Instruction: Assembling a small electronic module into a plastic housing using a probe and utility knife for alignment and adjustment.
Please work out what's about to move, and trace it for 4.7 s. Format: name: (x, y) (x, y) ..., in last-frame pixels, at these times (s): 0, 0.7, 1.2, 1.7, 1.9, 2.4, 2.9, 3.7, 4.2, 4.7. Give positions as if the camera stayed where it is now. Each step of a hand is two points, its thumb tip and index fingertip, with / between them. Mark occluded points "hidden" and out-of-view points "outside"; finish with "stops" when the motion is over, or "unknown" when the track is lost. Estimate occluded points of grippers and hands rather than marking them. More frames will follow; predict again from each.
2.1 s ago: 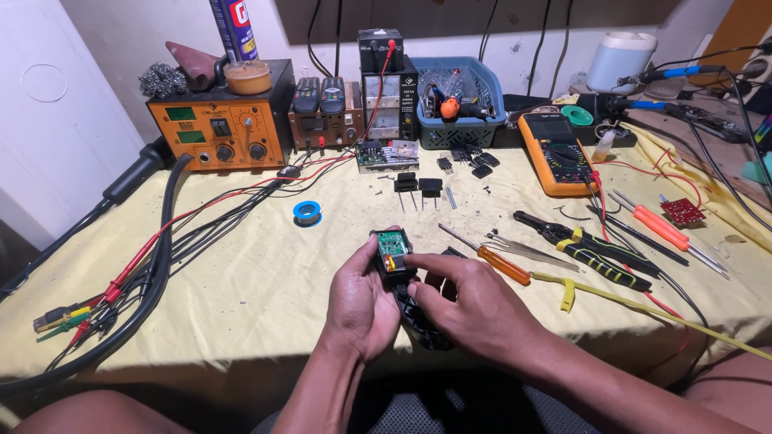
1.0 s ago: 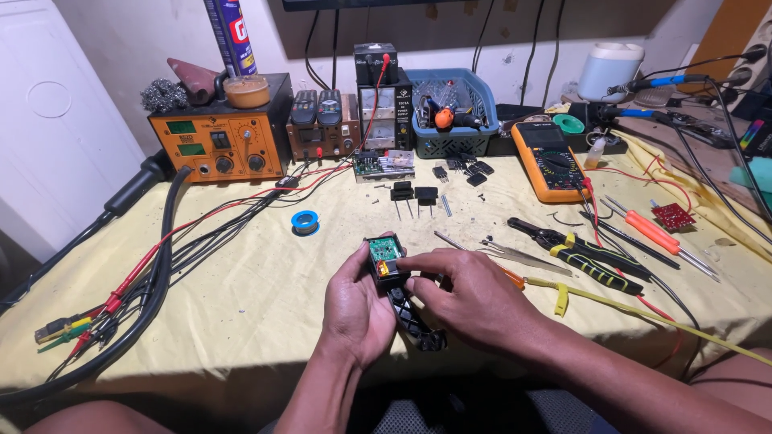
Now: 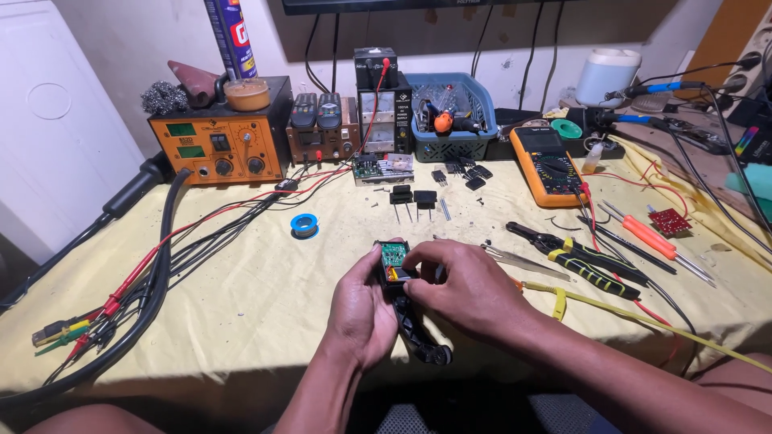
small silver battery with yellow tape: (398, 274) (401, 273) (406, 270) (408, 264) (408, 264) (408, 264) (408, 261) (403, 261) stops
right hand: (411, 283)/(405, 272) (412, 280)/(412, 274) (409, 265)/(412, 274) (412, 257)/(420, 275) (411, 256)/(417, 278) (410, 258)/(414, 276) (409, 265)/(408, 266) (407, 269)/(407, 270) (413, 270)/(404, 264) (411, 262)/(403, 259)

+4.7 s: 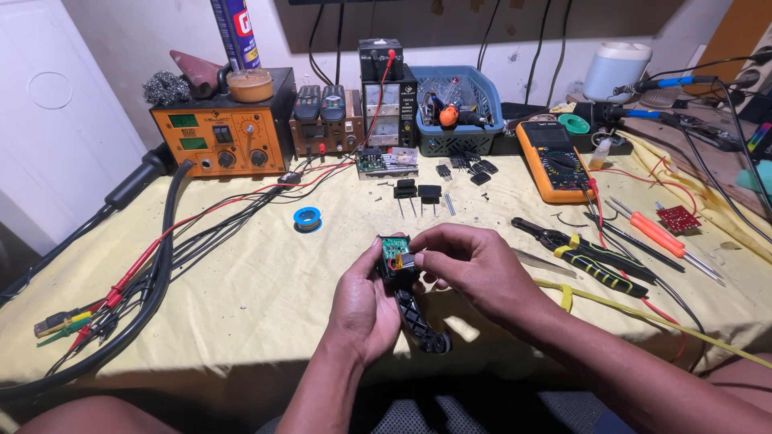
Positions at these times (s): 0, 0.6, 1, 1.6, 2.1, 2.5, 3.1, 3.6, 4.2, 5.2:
right hand: (415, 256)/(407, 253) (412, 260)/(409, 250) (411, 261)/(403, 246) (403, 256)/(425, 239) (415, 256)/(408, 250) (417, 257)/(414, 245) (417, 258)/(426, 240) (421, 264)/(450, 240) (418, 261)/(445, 238) (409, 263)/(406, 255)

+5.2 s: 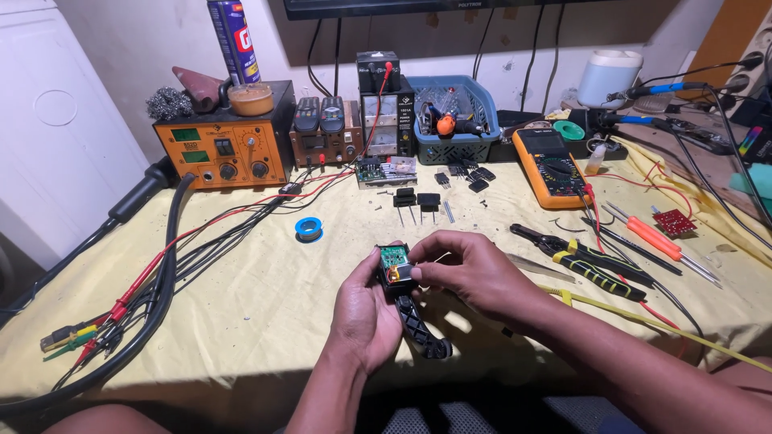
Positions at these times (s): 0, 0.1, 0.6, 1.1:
left hand: (377, 249)/(401, 246) (377, 249)/(401, 247) (377, 247)/(402, 244) (393, 241)/(398, 244)
right hand: (411, 272)/(408, 265) (409, 276)/(406, 265) (402, 278)/(398, 270) (400, 278)/(391, 258)

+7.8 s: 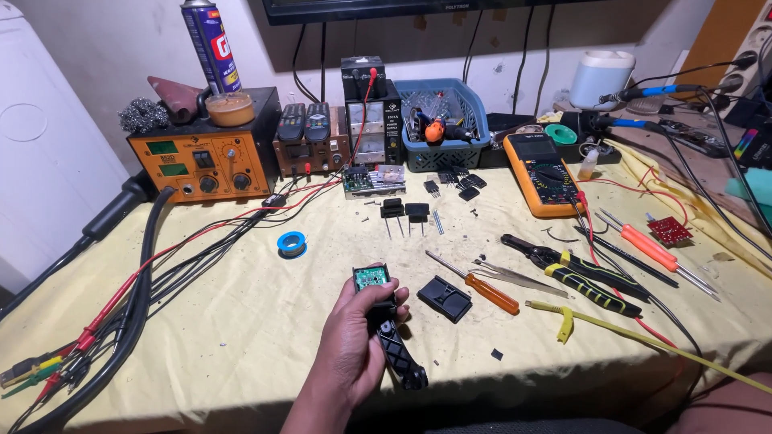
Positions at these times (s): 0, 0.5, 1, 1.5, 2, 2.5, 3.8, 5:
orange-handled double-ended probe: (650, 245) (650, 245) (650, 245) (650, 245) (650, 249) (686, 166) (468, 308) (463, 305)
left hand: (393, 285)/(386, 281) (393, 285)/(386, 280) (393, 286)/(386, 281) (393, 282)/(385, 278) (368, 270)/(391, 280) (373, 279)/(391, 279) stops

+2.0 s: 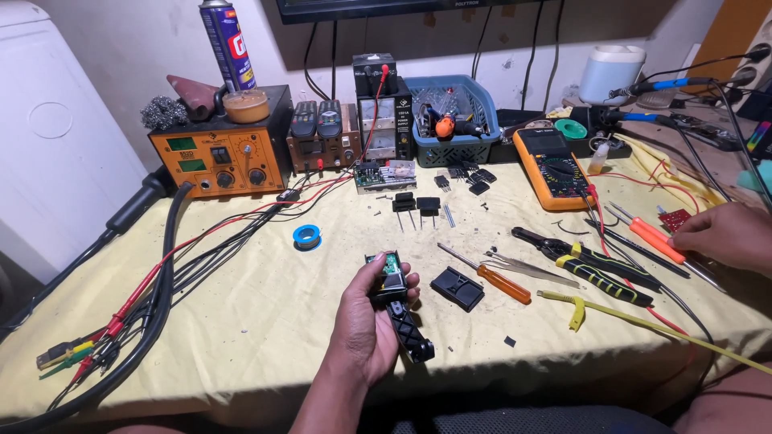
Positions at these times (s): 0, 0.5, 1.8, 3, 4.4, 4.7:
orange-handled double-ended probe: (659, 239) (695, 154) (481, 290) (477, 287) stops
right hand: (664, 242)/(675, 248) (670, 188)/(675, 189) (425, 285)/(431, 285) (416, 286)/(416, 276) stops

